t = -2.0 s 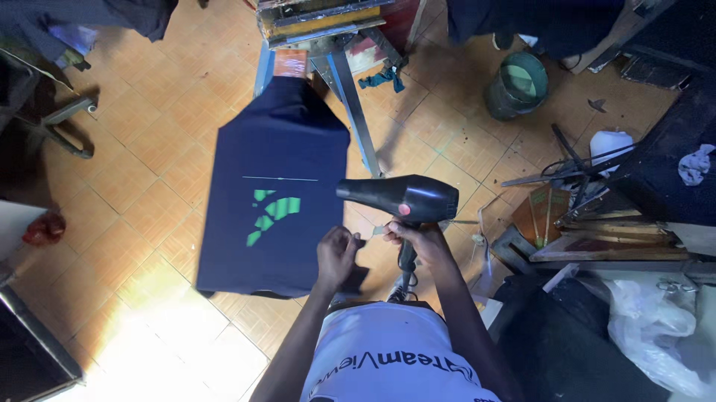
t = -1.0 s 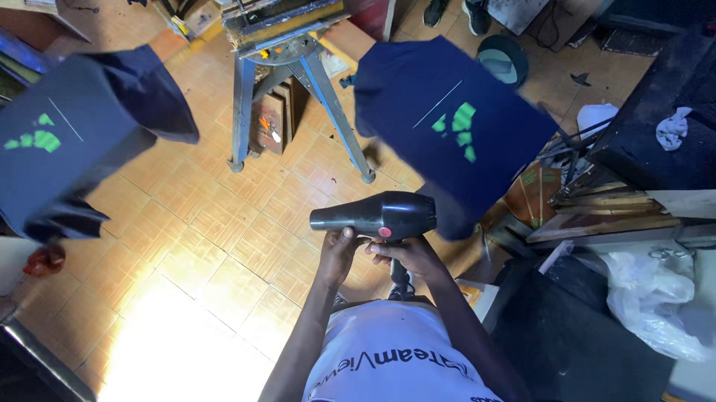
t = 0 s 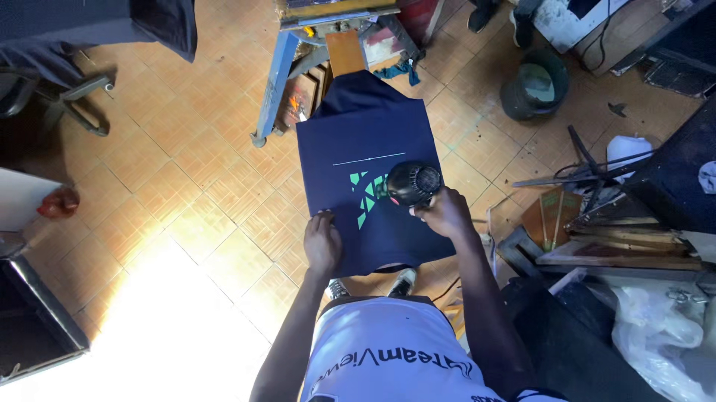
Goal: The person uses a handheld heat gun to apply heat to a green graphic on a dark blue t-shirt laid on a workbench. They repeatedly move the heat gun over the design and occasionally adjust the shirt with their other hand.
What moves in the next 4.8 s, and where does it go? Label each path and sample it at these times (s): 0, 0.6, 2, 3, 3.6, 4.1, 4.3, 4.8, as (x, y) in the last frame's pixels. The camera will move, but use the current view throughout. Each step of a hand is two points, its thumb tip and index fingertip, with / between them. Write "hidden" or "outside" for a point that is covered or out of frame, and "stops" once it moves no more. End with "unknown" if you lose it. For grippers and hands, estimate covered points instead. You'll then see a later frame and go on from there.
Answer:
black heat gun (hair dryer): (412, 184) (403, 179) (378, 167) (361, 157) (428, 146) (352, 167) (379, 159) (412, 168)
left hand: (331, 228)/(334, 217) (330, 230)/(333, 219) (336, 223)/(336, 210) (339, 225)/(339, 215) (339, 221)/(339, 211) (333, 225)/(331, 214) (324, 226)/(321, 215) (335, 219)/(323, 201)
right hand: (415, 204)/(429, 216) (408, 202)/(422, 206) (376, 191)/(394, 199) (362, 182)/(373, 181) (419, 172)/(429, 171) (359, 186)/(370, 185) (381, 181)/(393, 183) (413, 196)/(424, 194)

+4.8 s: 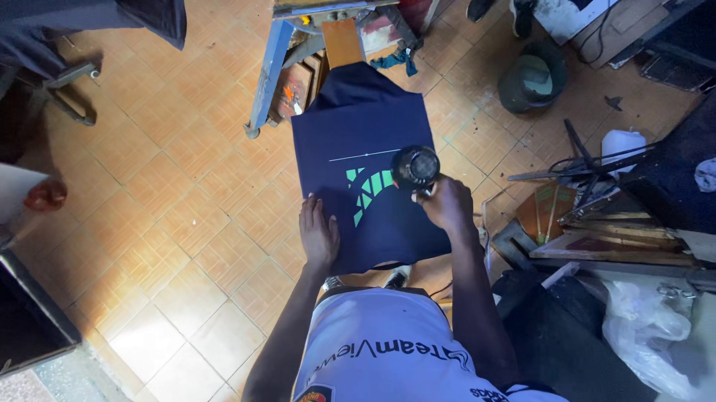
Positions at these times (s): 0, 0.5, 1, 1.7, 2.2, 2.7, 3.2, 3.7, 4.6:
black heat gun (hair dryer): (414, 169) (381, 200) (414, 174) (388, 207) (402, 175) (440, 193) (334, 221) (326, 211) (327, 206)
navy t-shirt with green print: (367, 173) (367, 174) (370, 172) (371, 172) (367, 174) (367, 173) (381, 170) (378, 171) (254, 178)
rotating screen-printing carousel: (333, 6) (332, 4) (336, 3) outside (329, 8) (328, 0) outside (340, 4) outside
left hand: (334, 219)/(322, 201) (319, 224)/(309, 210) (363, 206)/(340, 184) (338, 236)/(325, 219) (334, 224)/(322, 206) (400, 233)/(391, 202) (357, 229)/(352, 230) (357, 228)/(352, 224) (358, 222)/(354, 228)
right hand: (414, 197)/(426, 195) (391, 221)/(401, 220) (411, 202)/(426, 203) (394, 221)/(413, 225) (400, 201)/(416, 209) (429, 219)/(444, 231) (355, 246)/(360, 237) (361, 203)/(384, 169) (355, 207)/(368, 188)

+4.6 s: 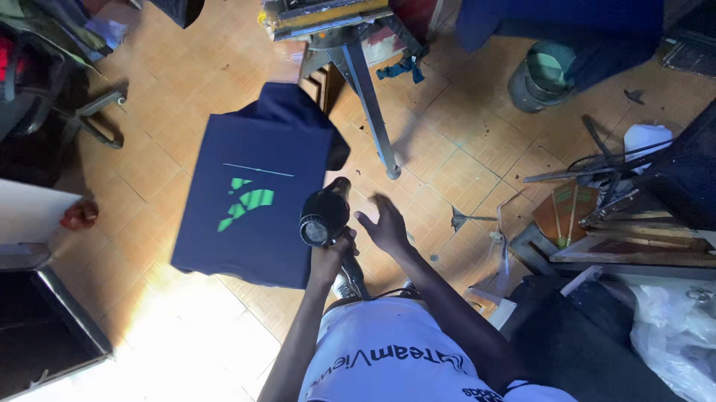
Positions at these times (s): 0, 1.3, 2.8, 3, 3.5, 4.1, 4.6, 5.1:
black heat gun (hair dryer): (324, 217) (453, 193) (374, 196) (364, 202) (360, 221) (344, 189) (327, 177) (366, 164)
navy t-shirt with green print: (257, 192) (71, 54) stops
navy t-shirt with green print: (565, 25) (408, 175) (348, 185) stops
rotating screen-printing carousel: (324, 16) (342, 15) (309, 20) (310, 23) (310, 22) (292, 26) (292, 24) (304, 20)
left hand: (356, 232)/(353, 237) (378, 203)/(374, 190) (304, 209)/(302, 196) (301, 208)/(300, 196) (295, 215)/(296, 204) (301, 247)/(303, 237) (306, 239)/(303, 229) (310, 238)/(308, 229)
right hand: (354, 216)/(366, 197) (426, 223)/(433, 223) (379, 222)/(384, 233) (372, 225)/(382, 232) (367, 244)/(376, 256) (350, 217)/(356, 217) (327, 206)/(334, 203) (358, 198)/(363, 194)

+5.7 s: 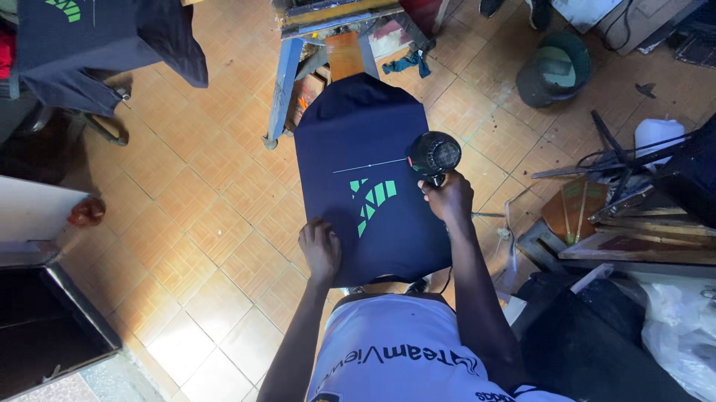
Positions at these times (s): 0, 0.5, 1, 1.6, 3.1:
black heat gun (hair dryer): (433, 154) (379, 162) (348, 176) (366, 194) (370, 233)
rotating screen-printing carousel: (338, 13) (331, 10) (323, 7) (330, 1) (335, 12)
left hand: (332, 235)/(331, 227) (327, 236)/(326, 228) (321, 234)/(320, 227) (323, 230)/(313, 215) (318, 250)/(294, 239)
right hand: (422, 186)/(430, 185) (375, 194)/(379, 190) (348, 204)/(358, 197) (369, 222)/(378, 220) (375, 248)/(389, 253)

